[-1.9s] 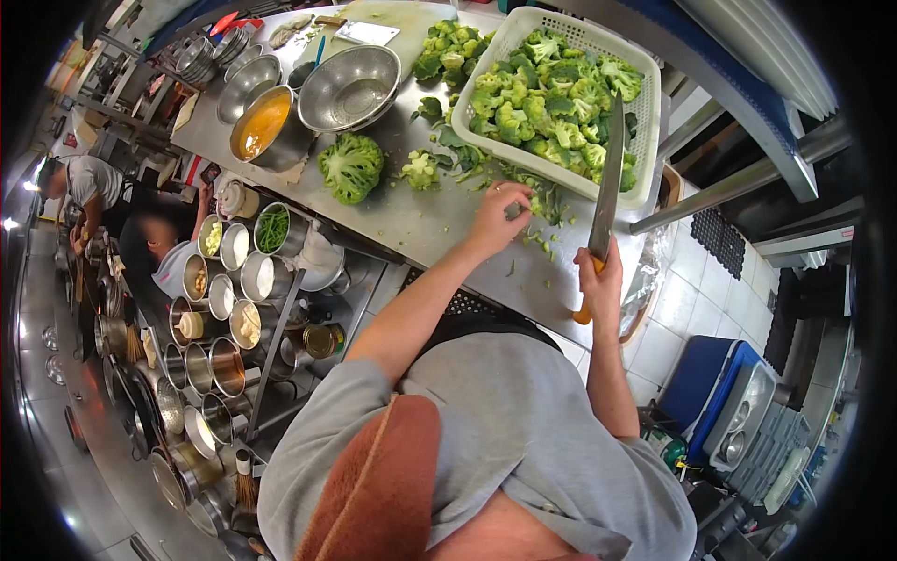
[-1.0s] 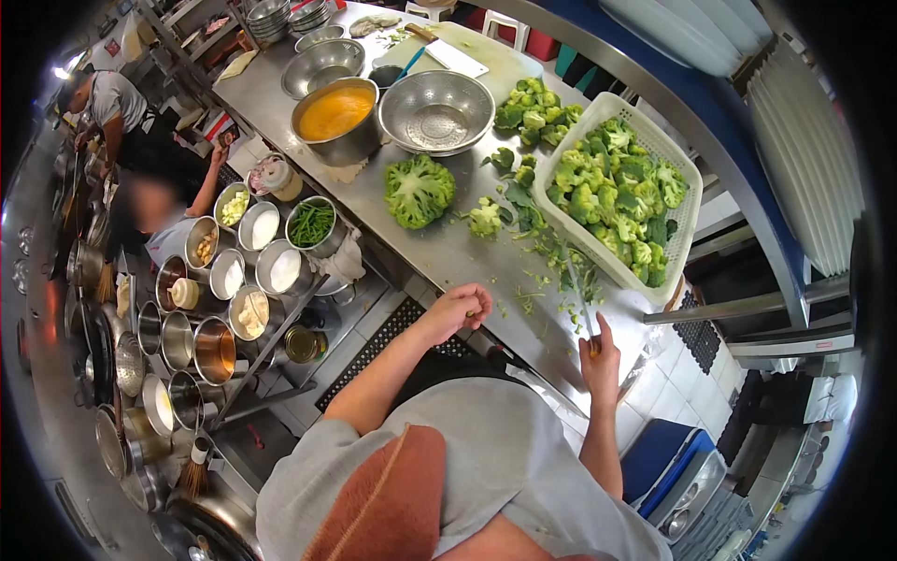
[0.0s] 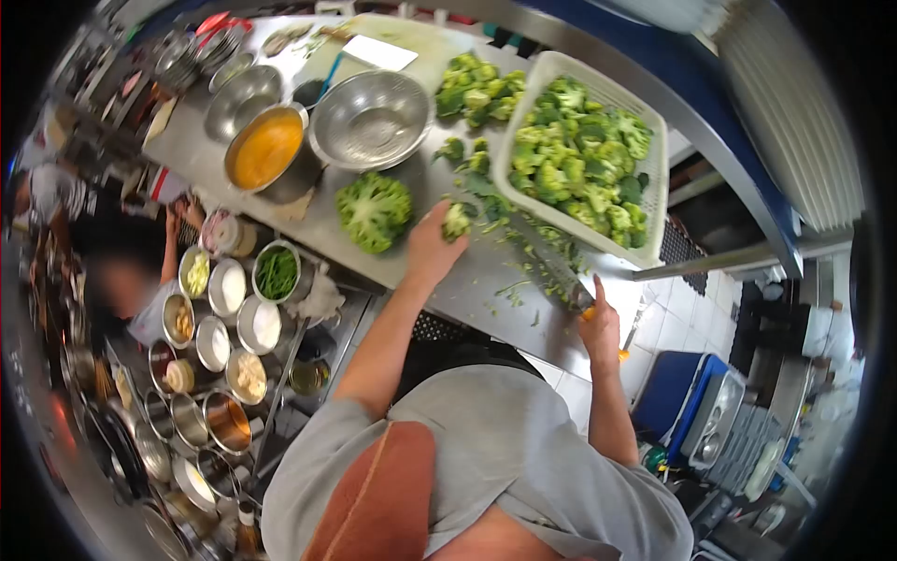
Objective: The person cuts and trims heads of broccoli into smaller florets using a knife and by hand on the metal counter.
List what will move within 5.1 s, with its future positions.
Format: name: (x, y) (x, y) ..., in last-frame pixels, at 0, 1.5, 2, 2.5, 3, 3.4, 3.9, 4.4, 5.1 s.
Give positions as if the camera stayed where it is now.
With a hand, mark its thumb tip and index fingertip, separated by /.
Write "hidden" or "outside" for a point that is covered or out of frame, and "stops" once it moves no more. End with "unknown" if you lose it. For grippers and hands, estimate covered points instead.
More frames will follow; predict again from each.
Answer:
long knife with orange handle: (563, 276) (546, 269) (544, 261) (539, 250) (536, 260) (541, 247) (523, 208) (558, 263) (558, 263)
broccoli head: (373, 212) (373, 212) (428, 241) (452, 248) stops
small broccoli piece: hidden hidden hidden (360, 247) (387, 246) (316, 252) (213, 264) (203, 202) (201, 160)
left hand: (463, 235)/(445, 200) (412, 242)/(391, 216) (417, 269)/(408, 216) (353, 225)/(370, 220) (381, 246)/(385, 224) (380, 257)/(383, 245) (224, 266)/(217, 240) (217, 171)/(221, 166) (203, 155)/(203, 155)
right hand: (586, 318)/(597, 274) (583, 313)/(601, 272) (549, 308)/(553, 291) (541, 297)/(544, 281) (543, 305)/(547, 286) (546, 302)/(560, 273) (475, 266)/(473, 231) (296, 123)/(285, 106) (218, 54)/(213, 57)

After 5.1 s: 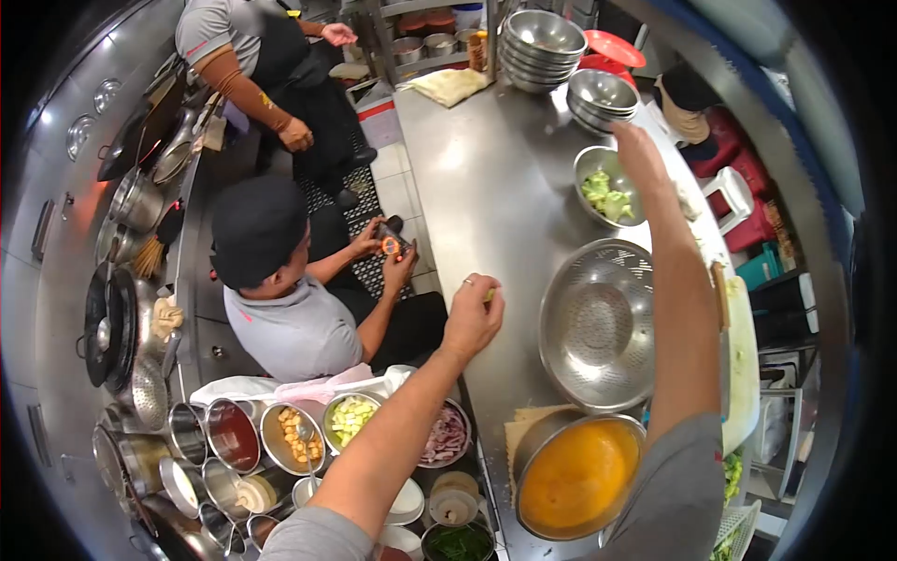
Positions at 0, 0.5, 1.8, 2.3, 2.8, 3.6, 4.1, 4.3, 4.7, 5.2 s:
small steel bowl: (603, 91) (606, 96) outside outside outside outside outside outside outside outside
small broccoli piece: (489, 296) (489, 304) outside outside (522, 560) (619, 559) stops
left hand: (497, 291)/(496, 287) (499, 295)/(497, 291) outside outside outside outside outside outside outside outside
right hand: (622, 137)/(610, 128) (608, 126)/(605, 122) outside outside outside outside outside outside outside outside

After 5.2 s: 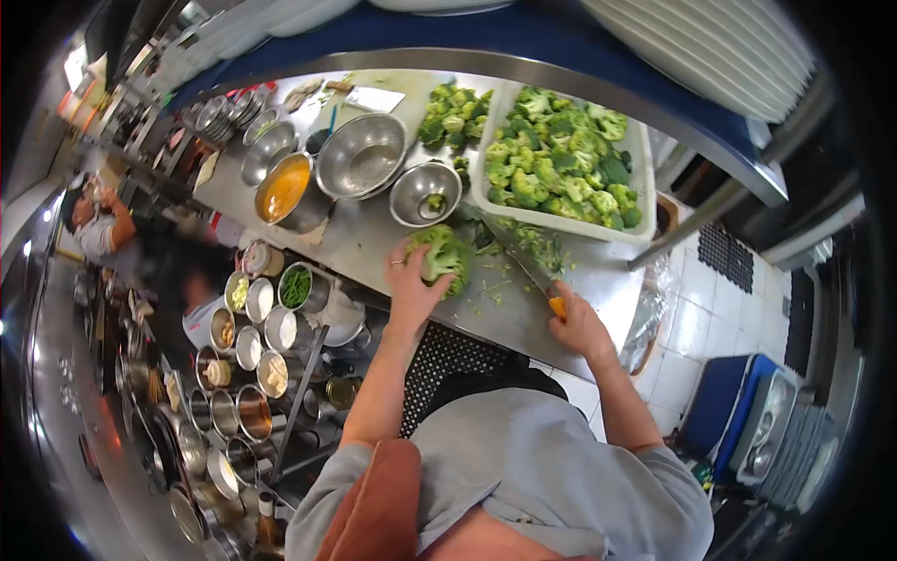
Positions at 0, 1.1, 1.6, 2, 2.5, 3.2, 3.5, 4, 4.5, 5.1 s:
long knife with orange handle: (533, 273) (538, 256) (541, 303) (535, 298) (535, 277) (512, 249) (496, 246) (506, 226) (535, 252) (506, 252)
broccoli head: (439, 259) (478, 286) (495, 296) (495, 296) (495, 296) (484, 287) (485, 288) (488, 286) (498, 272) (502, 286)
left hand: (447, 278)/(420, 242) (473, 298)/(431, 258) (593, 182)/(601, 177) (591, 179)/(599, 173) (454, 254)/(429, 222) (494, 315)/(448, 270) (494, 316)/(449, 272) (494, 316)/(448, 270) (496, 304)/(462, 255) (498, 314)/(480, 261)
right hand: (557, 316)/(558, 284) (566, 301)/(562, 289) (576, 334)/(571, 318) (578, 337)/(570, 319) (562, 323)/(569, 316) (527, 302)/(533, 300) (514, 302)/(513, 292) (525, 276)/(525, 266) (548, 303)/(550, 291) (532, 296)/(531, 284)

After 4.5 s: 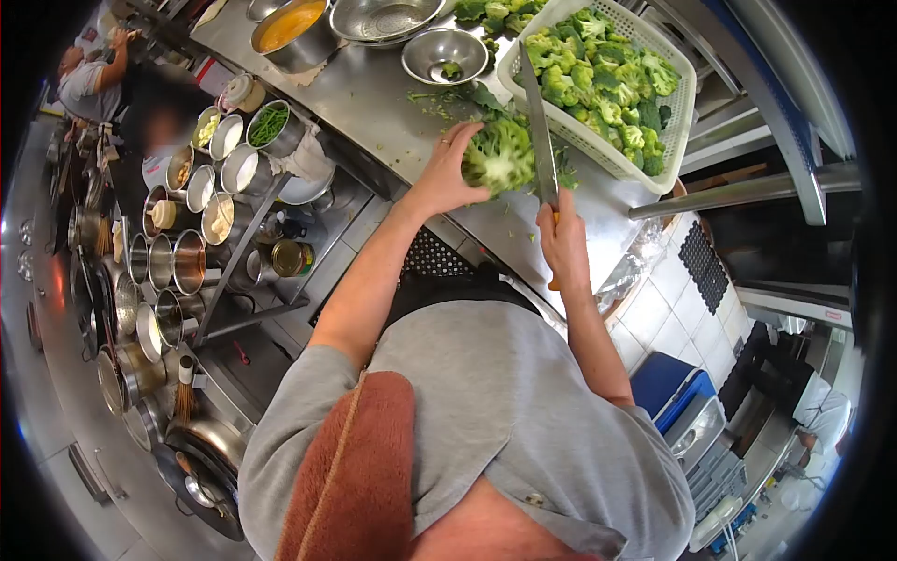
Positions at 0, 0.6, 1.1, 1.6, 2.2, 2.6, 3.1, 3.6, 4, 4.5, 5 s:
long knife with orange handle: (542, 154) (514, 141) (545, 146) (513, 124) (595, 137) (578, 180) (601, 172) (603, 181) (585, 184) (578, 182) (598, 205)
left hand: (486, 188)/(466, 124) (485, 200)/(485, 135) (468, 188)/(471, 132) (474, 194)/(470, 146) (496, 176)/(470, 132) (477, 176)/(489, 126) (536, 242)/(540, 238) (520, 144)/(518, 134) (491, 175)/(466, 118) (470, 73)/(453, 58) (483, 24)/(481, 13)
right hand: (546, 206)/(551, 195) (533, 188)/(537, 175) (547, 199)/(550, 181) (519, 176)/(524, 156) (593, 177)/(601, 150) (560, 230)/(579, 205) (578, 223)/(598, 200) (581, 230)/(601, 207) (569, 235)/(586, 210) (562, 230)/(575, 212) (578, 258)/(597, 237)

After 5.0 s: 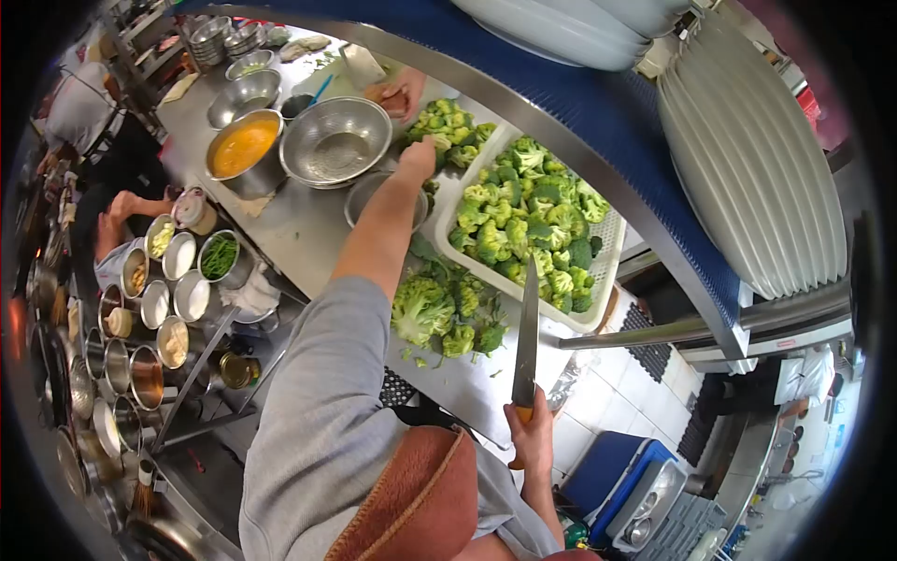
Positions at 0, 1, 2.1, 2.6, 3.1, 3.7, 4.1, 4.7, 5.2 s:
long knife with orange handle: (526, 358) (486, 327) (450, 289) (482, 294) (459, 292) (494, 292) (451, 314) (492, 293) (436, 309)
broccoli head: (422, 307) (426, 308) (430, 317) (427, 309) (428, 315) (430, 314) (425, 331) (421, 323) (419, 319)
left hand: (426, 159)/(425, 146) (425, 344)/(407, 288) (421, 349)/(407, 291) (426, 338)/(405, 285) (436, 347)/(412, 318) (423, 339)/(412, 302) (412, 352)/(416, 323) (411, 349)/(407, 317) (420, 343)/(411, 309)
right hand: (508, 407)/(525, 386) (479, 379)/(482, 364) (455, 351)/(458, 331) (482, 342)/(487, 322) (456, 351)/(464, 323) (496, 341)/(504, 316) (460, 366)/(463, 341) (493, 337)/(496, 314) (444, 349)/(448, 321)

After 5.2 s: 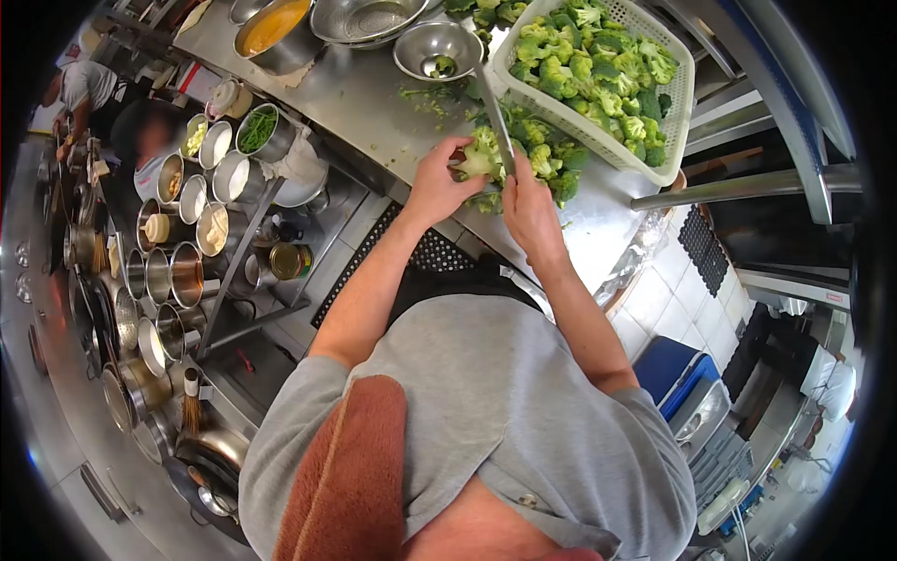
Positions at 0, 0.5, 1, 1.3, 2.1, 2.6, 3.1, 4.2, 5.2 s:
long knife with orange handle: (500, 133) (544, 123) (533, 116) (472, 124) (477, 126) (506, 137) (465, 122) (520, 100) (480, 159)
broccoli head: (481, 157) (471, 147) (463, 148) (461, 155) (462, 152) (461, 152) (462, 148) (454, 137) (465, 161)
left hand: (482, 179)/(471, 143) (460, 176)/(461, 138) (449, 179)/(454, 146) (448, 182)/(455, 150) (447, 176)/(457, 149) (456, 177)/(445, 149) (461, 178)/(457, 160) (462, 175)/(453, 163) (462, 169)/(452, 145)
right hand: (511, 179)/(514, 147) (548, 182)/(554, 153) (536, 165)/(541, 136) (495, 179)/(494, 148) (488, 168)/(487, 143) (515, 185)/(517, 162) (489, 180)/(489, 150) (525, 143)/(529, 121) (504, 226)/(508, 202)

